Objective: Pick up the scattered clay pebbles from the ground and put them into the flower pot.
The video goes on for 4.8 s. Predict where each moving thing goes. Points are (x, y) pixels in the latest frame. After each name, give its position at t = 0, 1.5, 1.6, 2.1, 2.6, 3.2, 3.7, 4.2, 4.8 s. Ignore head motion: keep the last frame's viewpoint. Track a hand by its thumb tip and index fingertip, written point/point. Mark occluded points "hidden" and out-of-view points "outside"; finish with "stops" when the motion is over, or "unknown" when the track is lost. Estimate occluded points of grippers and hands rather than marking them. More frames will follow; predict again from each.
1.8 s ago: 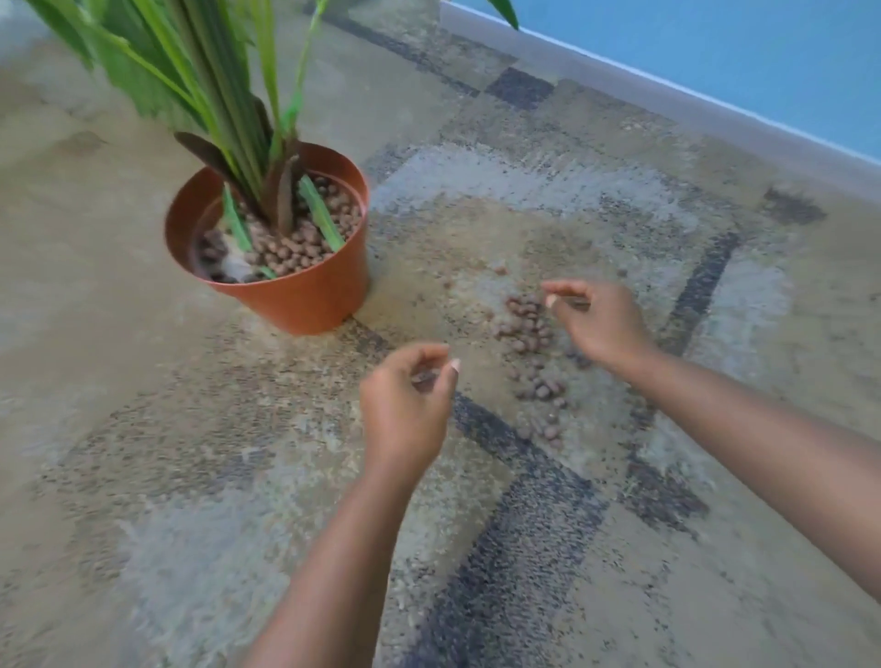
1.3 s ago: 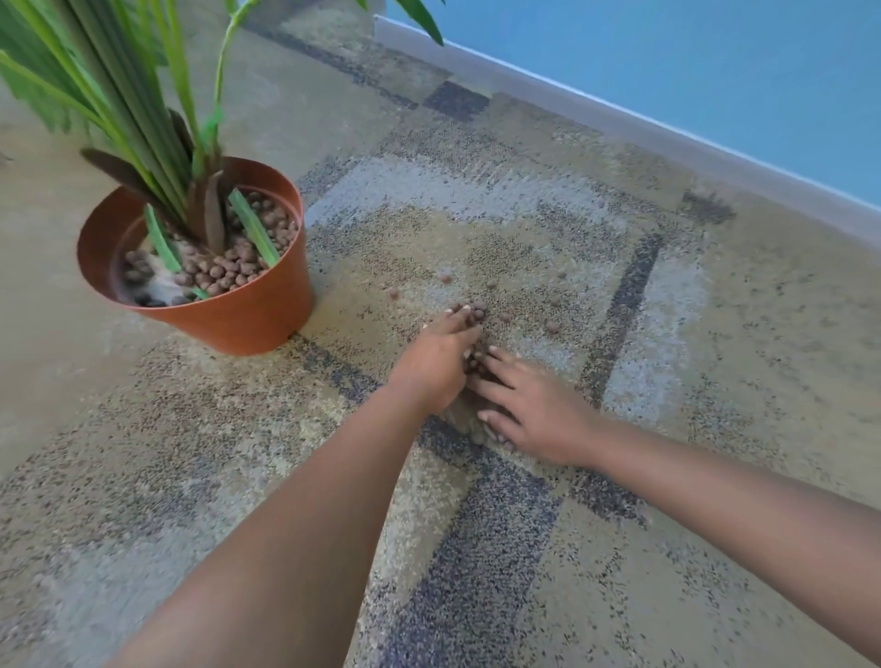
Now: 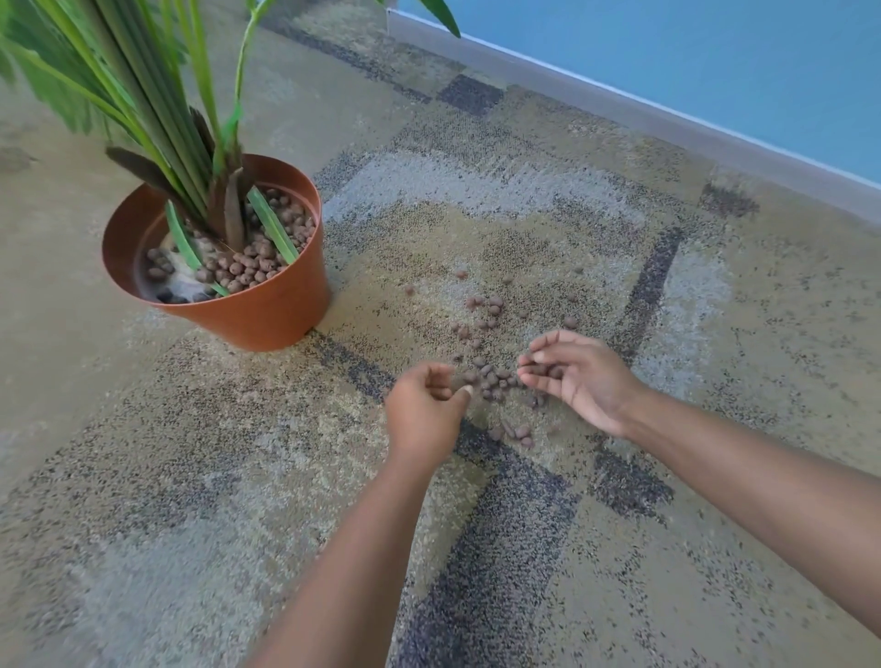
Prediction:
handful of brown clay pebbles: (545, 369) (575, 382) (576, 381) (580, 405) (536, 433) (545, 443) (542, 439) (480, 414) (267, 208)
handful of brown clay pebbles: (443, 390) (497, 380) (493, 379) (464, 410) (453, 447) (482, 434) (479, 436) (429, 414) (210, 237)
left hand: (465, 392)/(452, 372) (495, 380)/(491, 364) (495, 380)/(490, 366) (485, 418)/(488, 413) (459, 429)/(470, 429) (499, 446)/(495, 417) (499, 446)/(499, 430) (454, 422)/(453, 394) (230, 240)/(228, 208)
right hand: (536, 359)/(532, 353) (538, 390)/(534, 383) (540, 389)/(534, 381) (534, 420)/(536, 413) (513, 449)/(507, 419) (510, 442)/(498, 417) (508, 446)/(495, 422) (493, 419)/(473, 388) (293, 215)/(273, 185)

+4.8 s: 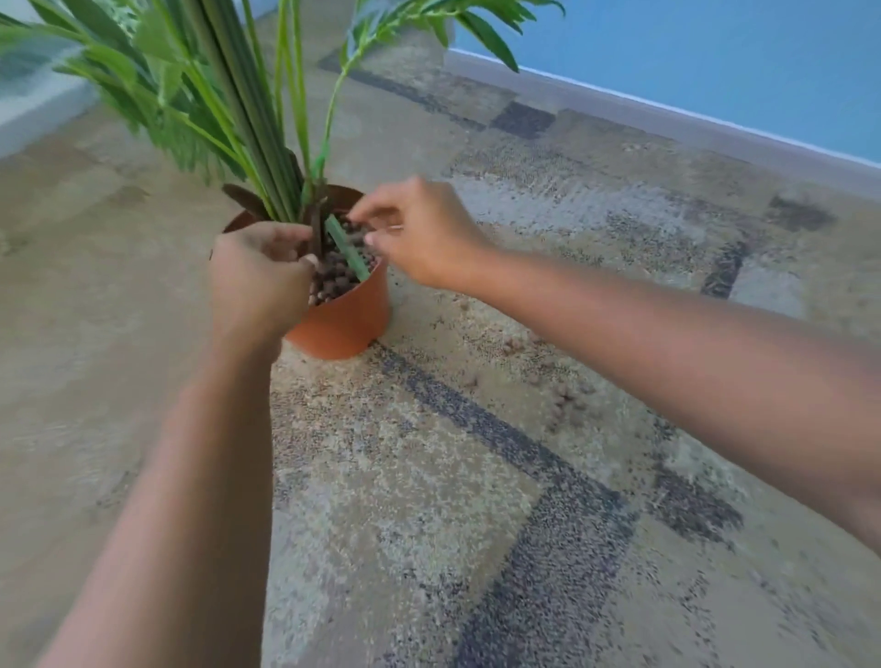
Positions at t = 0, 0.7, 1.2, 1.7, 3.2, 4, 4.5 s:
handful of brown clay pebbles: (566, 409) (572, 408) (578, 408) (595, 416) hidden hidden hidden
left hand: (315, 259)/(314, 232) (482, 402)/(485, 379) (554, 417)/(555, 387) (570, 416)/(576, 404) (264, 270)/(265, 254) (474, 344)/(452, 290) (465, 354)/(473, 327)
right hand: (369, 237)/(353, 211) (544, 409)/(524, 385) (588, 383)/(577, 375) (590, 433)/(574, 393) (477, 288)/(465, 260) (621, 287)/(619, 299) (510, 300)/(504, 270)

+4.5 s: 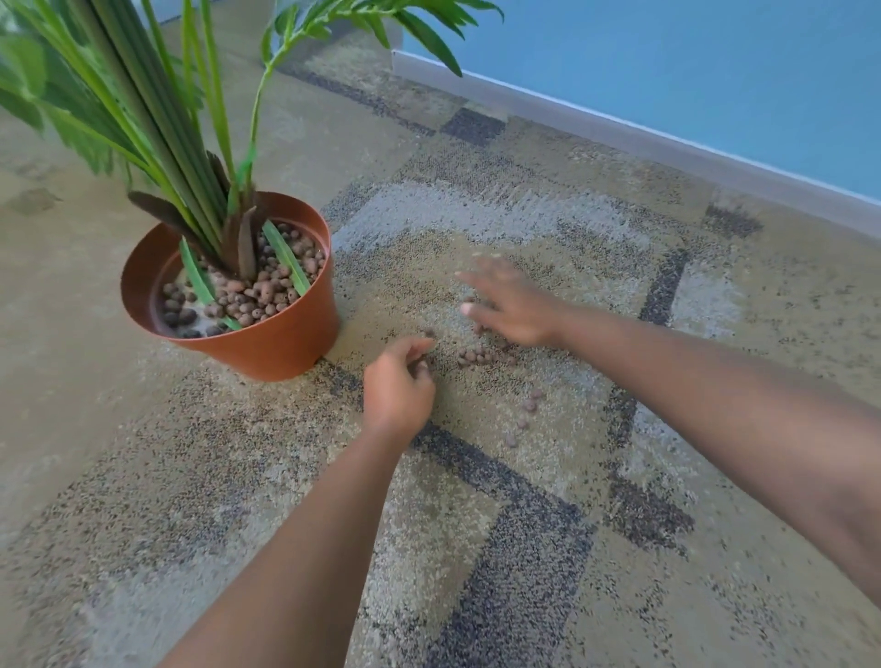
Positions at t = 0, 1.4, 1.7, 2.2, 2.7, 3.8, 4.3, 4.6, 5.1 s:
handful of brown clay pebbles: hidden hidden hidden hidden (563, 526) (539, 494) (541, 496) (537, 495) (546, 445)
left hand: (418, 369)/(426, 341) (460, 397)/(487, 392) (456, 402)/(477, 369) (449, 416)/(482, 348) (452, 431)/(486, 394) (481, 496)/(488, 453) (479, 468)/(500, 447) (480, 469)/(499, 445) (495, 472)/(506, 437)
right hand: (463, 311)/(456, 280) (543, 404)/(546, 353) (576, 429)/(570, 386) (547, 510)/(549, 437) (537, 538)/(521, 492) (517, 508)/(509, 488) (525, 499)/(521, 486) (529, 498)/(524, 489) (529, 455)/(527, 440)

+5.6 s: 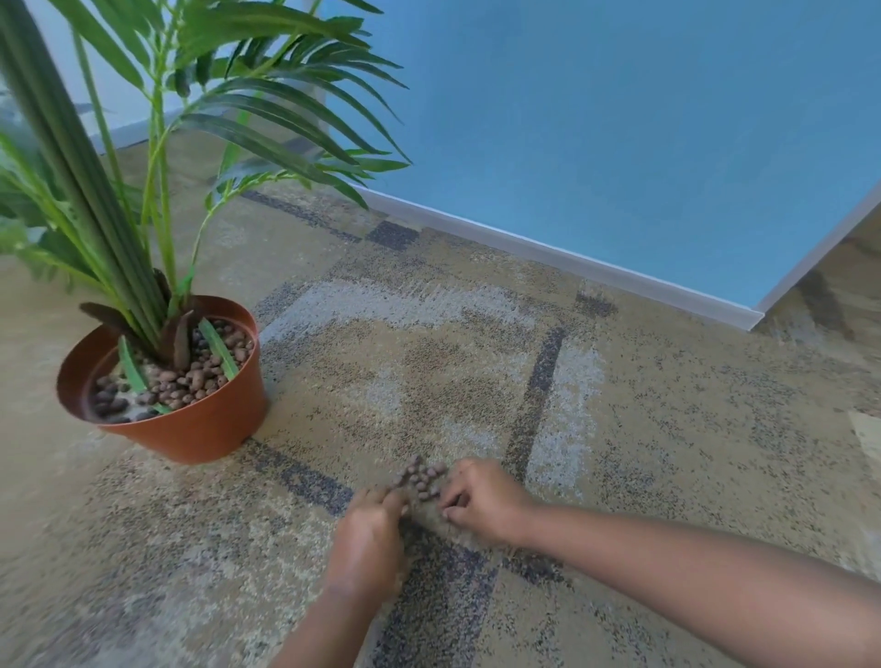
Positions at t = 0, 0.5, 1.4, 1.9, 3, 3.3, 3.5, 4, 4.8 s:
handful of brown clay pebbles: (458, 500) (446, 484) (433, 481) (254, 330) hidden hidden hidden hidden hidden
handful of brown clay pebbles: (423, 479) (423, 479) (423, 479) (423, 479) (417, 475) (432, 472) (442, 474) (420, 494) (356, 522)
left hand: (394, 535)/(402, 502) (394, 489)/(402, 464) (388, 468)/(394, 471) (135, 359)/(127, 358) (404, 469)/(406, 444) (418, 511)/(413, 477) (408, 500)/(408, 487) (408, 497)/(410, 496) (386, 519)/(376, 504)
right hand: (445, 509)/(442, 506) (434, 500)/(435, 491) (420, 493)/(415, 485) (230, 338)/(236, 328) (427, 486)/(409, 478) (433, 485)/(423, 476) (440, 488)/(431, 484) (423, 500)/(416, 492) (432, 489)/(425, 487)

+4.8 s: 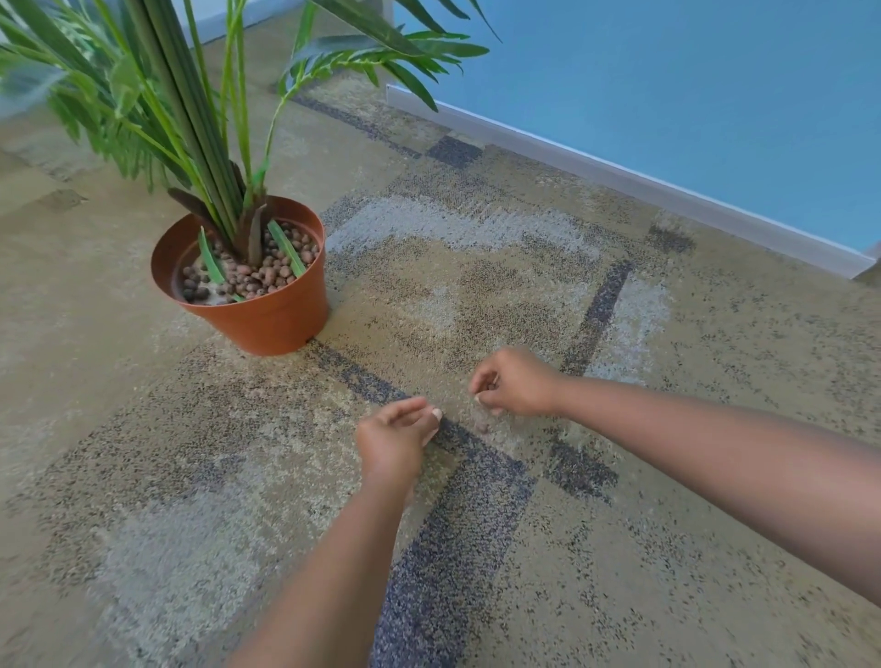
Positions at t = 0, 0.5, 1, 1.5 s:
handful of brown clay pebbles: (410, 419) (444, 422) (431, 421) (177, 263)
left hand: (438, 420)/(429, 407) (443, 408)/(459, 407) (422, 401)/(447, 398) (154, 223)/(197, 233)
right hand: (483, 401)/(475, 398) (484, 426)/(478, 423) (442, 392)/(436, 383) (260, 197)/(261, 198)

